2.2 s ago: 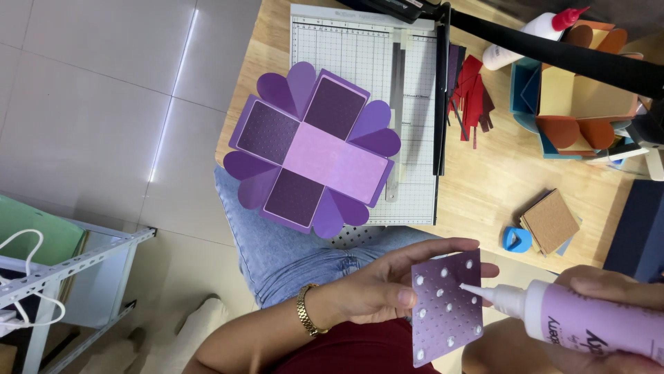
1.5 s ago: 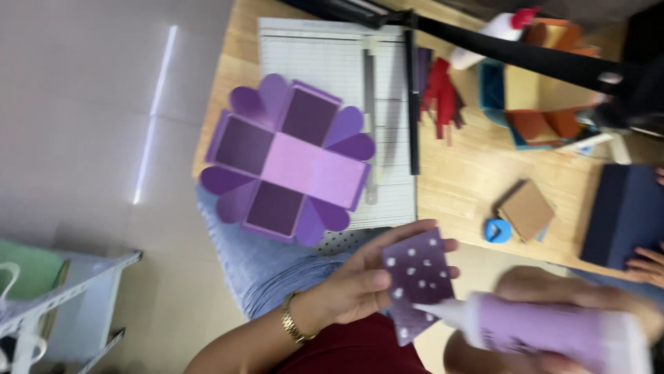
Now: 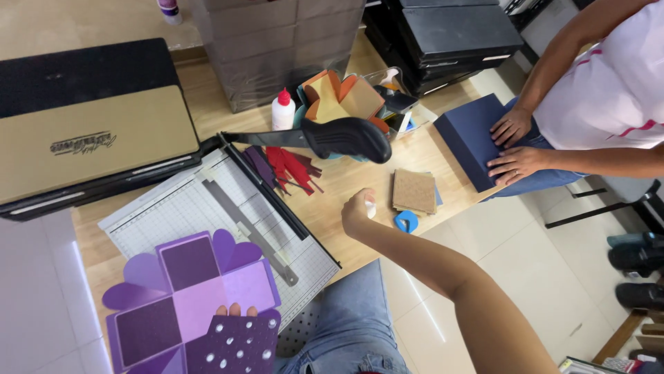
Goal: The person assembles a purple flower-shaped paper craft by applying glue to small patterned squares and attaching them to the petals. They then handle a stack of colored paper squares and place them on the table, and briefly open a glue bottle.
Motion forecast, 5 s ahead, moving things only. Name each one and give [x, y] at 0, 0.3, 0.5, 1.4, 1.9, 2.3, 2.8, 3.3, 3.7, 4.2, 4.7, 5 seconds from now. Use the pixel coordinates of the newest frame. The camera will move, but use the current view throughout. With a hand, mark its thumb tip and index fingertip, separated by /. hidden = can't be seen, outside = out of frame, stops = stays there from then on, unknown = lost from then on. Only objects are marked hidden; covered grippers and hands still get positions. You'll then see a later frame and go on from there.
dark purple patterned square: hidden [248, 345] [290, 332] [254, 287] [248, 294] [246, 290] [238, 294] [233, 310] [260, 346] [264, 312] [244, 294] [247, 290]
right hand: [358, 217]/[361, 213] [317, 301]/[296, 264] outside/[276, 293] [259, 308]/[245, 269] [257, 315]/[240, 283] [257, 312]/[239, 280] [249, 316]/[238, 272] [246, 331]/[232, 282] [272, 360]/[229, 356] [281, 344]/[243, 301] [255, 318]/[236, 287] [257, 314]/[238, 283]

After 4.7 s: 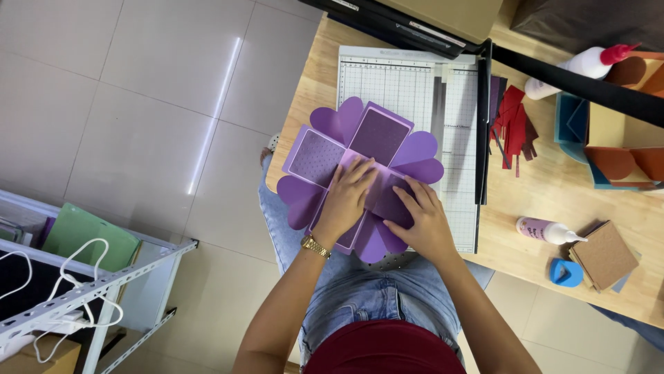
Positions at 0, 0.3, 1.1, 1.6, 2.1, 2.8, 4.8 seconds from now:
left hand: [364, 194]/[379, 172] [372, 196]/[390, 180] [374, 199]/[390, 181] stops
right hand: [386, 222]/[395, 188] [386, 220]/[394, 185] [411, 211]/[424, 184] [417, 194]/[418, 192] [414, 196]/[414, 193] [413, 197]/[414, 194] [392, 214]/[392, 184]

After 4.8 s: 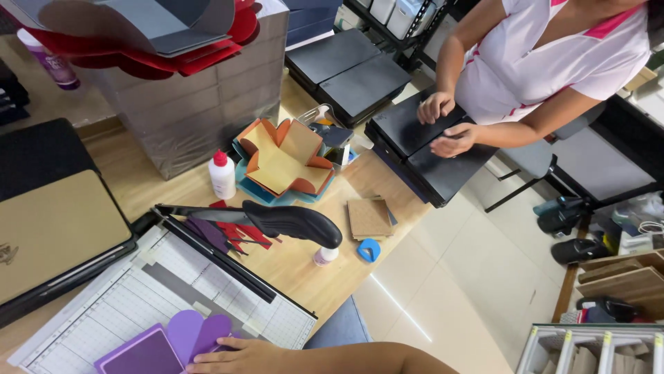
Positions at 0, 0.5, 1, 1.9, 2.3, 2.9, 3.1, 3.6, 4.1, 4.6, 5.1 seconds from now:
purple flower-shaped paper craft: [161, 355] [161, 355] [161, 355] [161, 355] [161, 355] [161, 355] [161, 355] outside outside outside outside
dark purple patterned square: hidden hidden hidden outside outside outside outside outside [220, 373] outside outside
right hand: outside outside/[199, 373] outside [271, 351]/[259, 341] [277, 331]/[267, 329] [285, 333]/[276, 330] [291, 328]/[284, 326] [297, 317]/[290, 314] [295, 320]/[288, 317] [295, 318]/[286, 315] [298, 318]/[287, 322]

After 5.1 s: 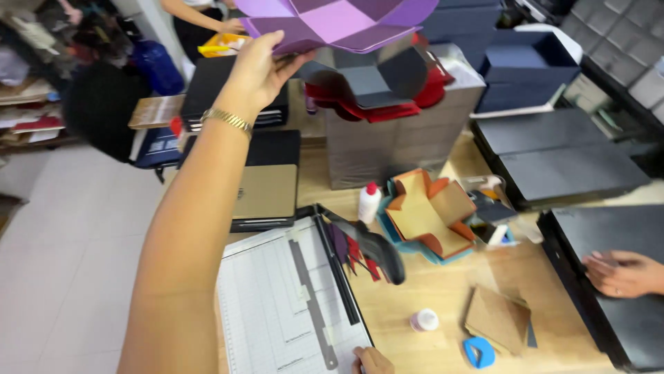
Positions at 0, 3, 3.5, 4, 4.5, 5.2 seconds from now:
purple flower-shaped paper craft: [337, 19] hidden [385, 99] hidden hidden hidden
stack of colored paper squares: [499, 319] [488, 302] [496, 344] outside outside outside
right hand: [367, 357]/[355, 352] [485, 302]/[522, 306] [480, 347]/[512, 350] outside outside outside/[355, 366]

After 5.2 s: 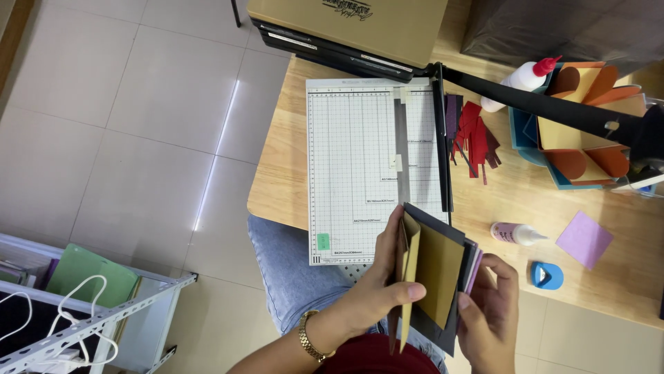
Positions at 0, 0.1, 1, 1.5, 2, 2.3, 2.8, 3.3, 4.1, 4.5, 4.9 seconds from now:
stack of colored paper squares: [436, 278] [434, 276] [417, 290] [417, 290] [414, 289] [410, 285] [414, 266] [428, 261] [438, 257] [423, 259] [397, 271]
left hand: [422, 286]/[399, 208] [405, 276]/[404, 207] [414, 287]/[441, 252] [413, 286]/[421, 223] [396, 280]/[427, 293] [410, 279]/[427, 268] [433, 277]/[385, 203] [383, 246]/[391, 206] [381, 259]/[389, 211] [389, 252]/[379, 208] [401, 260]/[392, 213]
right hand: [461, 297]/[477, 262] [469, 296]/[482, 256] [433, 302]/[447, 256] [430, 299]/[451, 263] [440, 297]/[453, 262] [421, 299]/[440, 259] [432, 290]/[439, 244] [474, 278]/[473, 245] [487, 272]/[504, 250] [417, 294]/[427, 282] [392, 342]/[424, 268]

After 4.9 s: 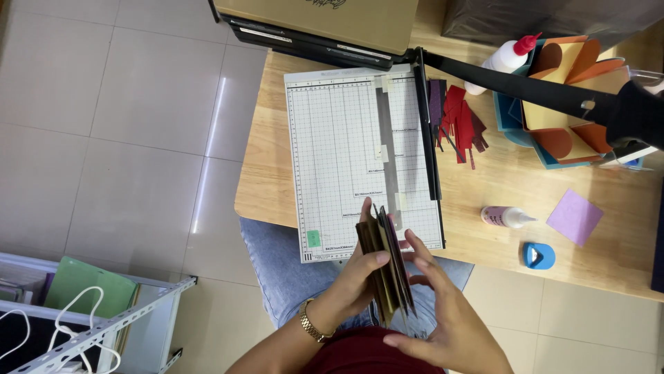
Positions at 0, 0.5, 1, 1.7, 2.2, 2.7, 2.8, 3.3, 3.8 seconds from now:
stack of colored paper squares: [386, 265] [387, 291] [405, 311] [414, 317] [403, 292] [391, 240] [397, 238] [376, 244] [384, 254]
light purple paper square: [575, 218] [575, 218] [575, 218] [575, 218] [575, 218] [592, 251] [596, 278] [537, 258] [396, 264]
left hand: [388, 255]/[379, 206] [380, 266]/[420, 269] [386, 299]/[424, 296] [399, 316]/[415, 318] [397, 301]/[411, 287] [383, 242]/[381, 223] [389, 238]/[383, 216] [366, 224]/[409, 242] [395, 247]/[407, 243]
right hand: [384, 337]/[410, 262] [390, 342]/[401, 244] [409, 324]/[406, 270] [431, 328]/[415, 285] [567, 252]/[546, 231] [580, 253]/[608, 284] [587, 273]/[602, 294] [525, 266]/[526, 261] [405, 267]/[404, 243]

